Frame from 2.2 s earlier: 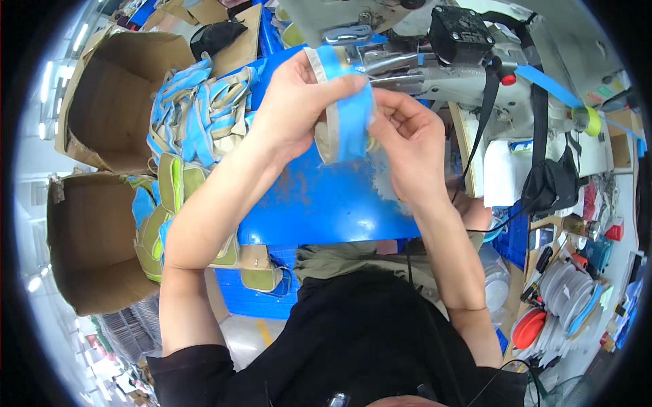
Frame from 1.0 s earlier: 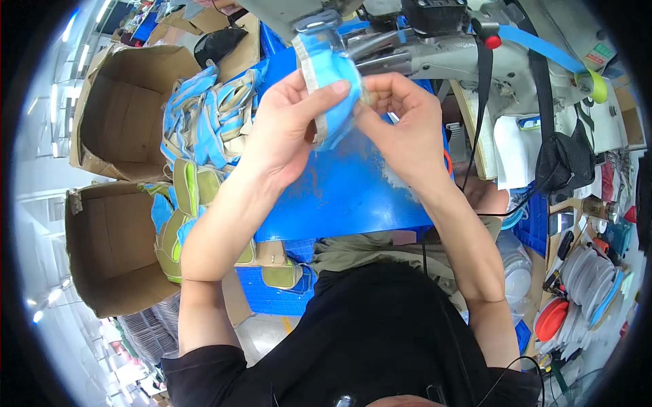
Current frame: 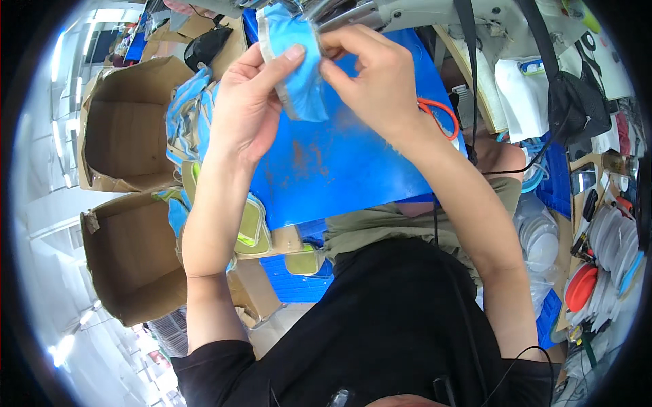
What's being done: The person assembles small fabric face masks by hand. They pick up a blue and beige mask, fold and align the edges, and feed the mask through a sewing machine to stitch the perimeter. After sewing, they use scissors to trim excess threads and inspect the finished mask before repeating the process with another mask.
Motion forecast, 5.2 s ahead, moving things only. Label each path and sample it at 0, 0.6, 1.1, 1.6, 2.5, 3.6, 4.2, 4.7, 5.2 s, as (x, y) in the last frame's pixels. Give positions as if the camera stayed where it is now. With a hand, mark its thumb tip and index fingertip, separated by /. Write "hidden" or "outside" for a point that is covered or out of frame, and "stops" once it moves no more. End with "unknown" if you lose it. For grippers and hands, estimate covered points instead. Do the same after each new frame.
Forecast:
blue and olive fabric pouch (mask): (293, 63) (298, 65) (295, 69) (301, 64) (320, 82) (327, 73) (315, 76) (317, 73) (306, 60)
left hand: (293, 52)/(299, 38) (302, 42)/(305, 36) (301, 54)/(295, 37) (309, 55)/(302, 34) (310, 49)/(307, 38) (329, 59)/(327, 48) (311, 68)/(320, 61) (284, 23)/(293, 24) (285, 28)/(295, 23)
right hand: (321, 62)/(322, 46) (326, 59)/(325, 46) (312, 69)/(318, 54) (320, 75)/(325, 59) (329, 74)/(331, 62) outside/(425, 3) (331, 73)/(329, 60) (326, 53)/(313, 46) (327, 48)/(318, 41)

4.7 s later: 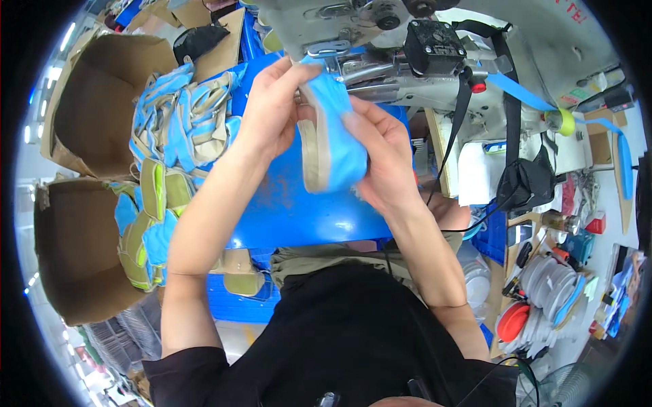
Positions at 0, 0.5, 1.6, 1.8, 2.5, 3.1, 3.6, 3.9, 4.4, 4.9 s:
blue and olive fabric pouch (mask): (330, 127) (324, 111) (310, 106) (261, 153) (299, 183) (275, 203) (284, 184) (280, 201) (271, 175) (304, 206)
scissors with red and yellow handles: (396, 174) (396, 174) (396, 174) (396, 174) (375, 206) (369, 207) stops
blue binding tape: (520, 93) (520, 93) (520, 93) (520, 93) (520, 93) (520, 93) (529, 94) (508, 97) (512, 107) (512, 107)
left hand: (316, 68)/(321, 71) (318, 76)/(325, 72) (278, 102)/(291, 94) (243, 137)/(259, 123) (252, 158)/(275, 154) (219, 181)/(241, 173) (211, 169)/(229, 158) (209, 170)/(225, 159) (265, 205)/(269, 180) (268, 182)/(274, 160)

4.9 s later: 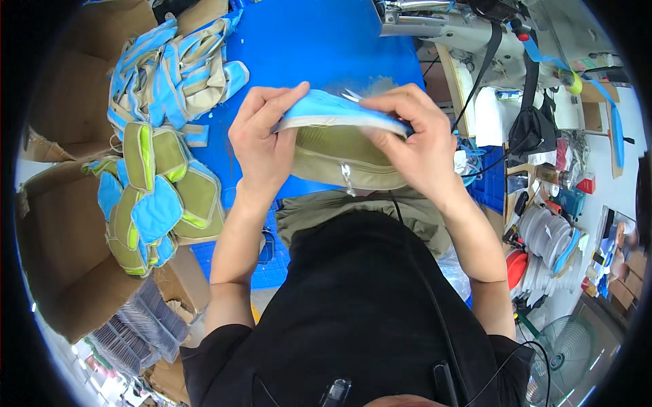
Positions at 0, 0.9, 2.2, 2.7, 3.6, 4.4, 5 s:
blue and olive fabric pouch (mask): (343, 137) (366, 171) (281, 88) (314, 16) (312, 13) outside outside
left hand: (293, 115)/(307, 86) (324, 173)/(329, 165) (226, 121)/(246, 85) outside outside outside outside
right hand: (373, 127)/(372, 106) (390, 142)/(406, 144) (378, 85)/(379, 75) (395, 31)/(377, 32) (389, 25)/(374, 26) (394, 17)/(384, 26) (377, 23)/(373, 28)

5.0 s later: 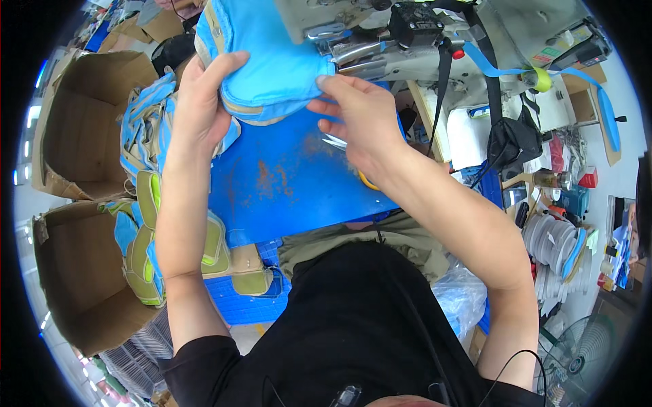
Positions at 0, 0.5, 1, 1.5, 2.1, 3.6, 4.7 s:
blue and olive fabric pouch (mask): (265, 61) (259, 54) (257, 54) (249, 63) (245, 76) (272, 149) (301, 192)
scissors with red and yellow handles: (351, 153) (351, 153) (351, 153) (351, 153) (351, 153) (357, 165) (366, 151)
left hand: (240, 56)/(247, 34) (239, 57)/(240, 32) (240, 60)/(243, 38) (247, 75)/(248, 54) (254, 94)/(251, 69) (230, 166)/(246, 153) (284, 250)/(273, 214)
right hand: (322, 81)/(323, 83) (321, 74)/(321, 79) (321, 69)/(319, 77) (324, 69)/(322, 78) (605, 77)/(608, 69) (347, 192)/(354, 149) (347, 181)/(350, 161)

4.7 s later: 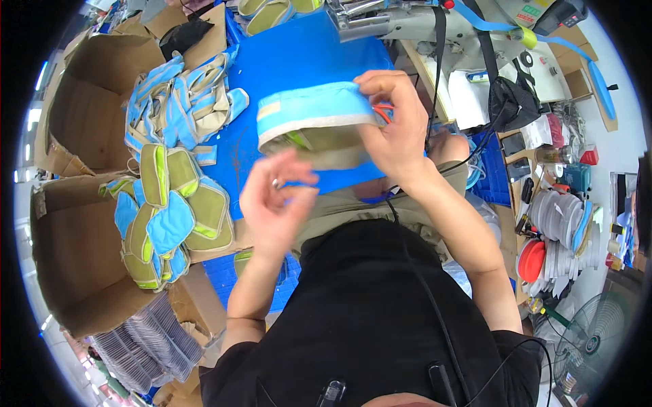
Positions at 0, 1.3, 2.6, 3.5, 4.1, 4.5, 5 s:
blue and olive fabric pouch (mask): (316, 124) (352, 201) (349, 150) (373, 177) (370, 170) (357, 172) (365, 178)
left hand: (297, 179)/(287, 145) (291, 189)/(317, 178) (332, 115)/(335, 127) (314, 156)/(340, 151) (307, 149)/(332, 162) (331, 142)/(338, 162) (307, 164)/(311, 156)
right hand: (360, 116)/(364, 89) (359, 146)/(380, 160) (331, 134)/(340, 127) (383, 102)/(372, 114) (380, 105)/(381, 123) (331, 135)/(337, 123) (372, 124)/(370, 139)

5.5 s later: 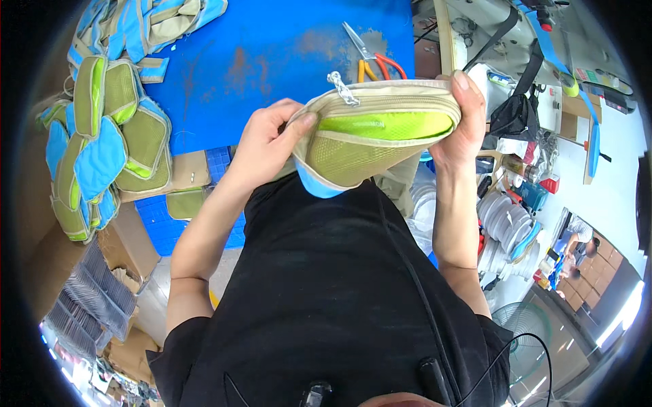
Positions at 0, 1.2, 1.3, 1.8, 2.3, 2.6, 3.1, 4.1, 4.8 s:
blue and olive fabric pouch (mask): (372, 132) (320, 94) (330, 91) outside outside stops
blue and beige fabric loop: hidden (204, 11) (204, 11) (204, 11) (204, 11) (202, 9) outside (344, 106) (304, 71)
left hand: (313, 120)/(321, 127) (241, 76)/(244, 67) (255, 75)/(259, 64) (278, 5)/(258, 1) (174, 24)/(171, 20) (214, 23)/(204, 19) (100, 10)/(100, 11) (252, 77)/(258, 60) outside
right hand: (459, 80)/(438, 82) (399, 82)/(407, 84) (402, 70)/(410, 74) (381, 82)/(386, 70) (373, 90)/(379, 75) (372, 93)/(378, 77) (368, 93)/(375, 80) (455, 99)/(436, 88) (343, 152)/(341, 134)

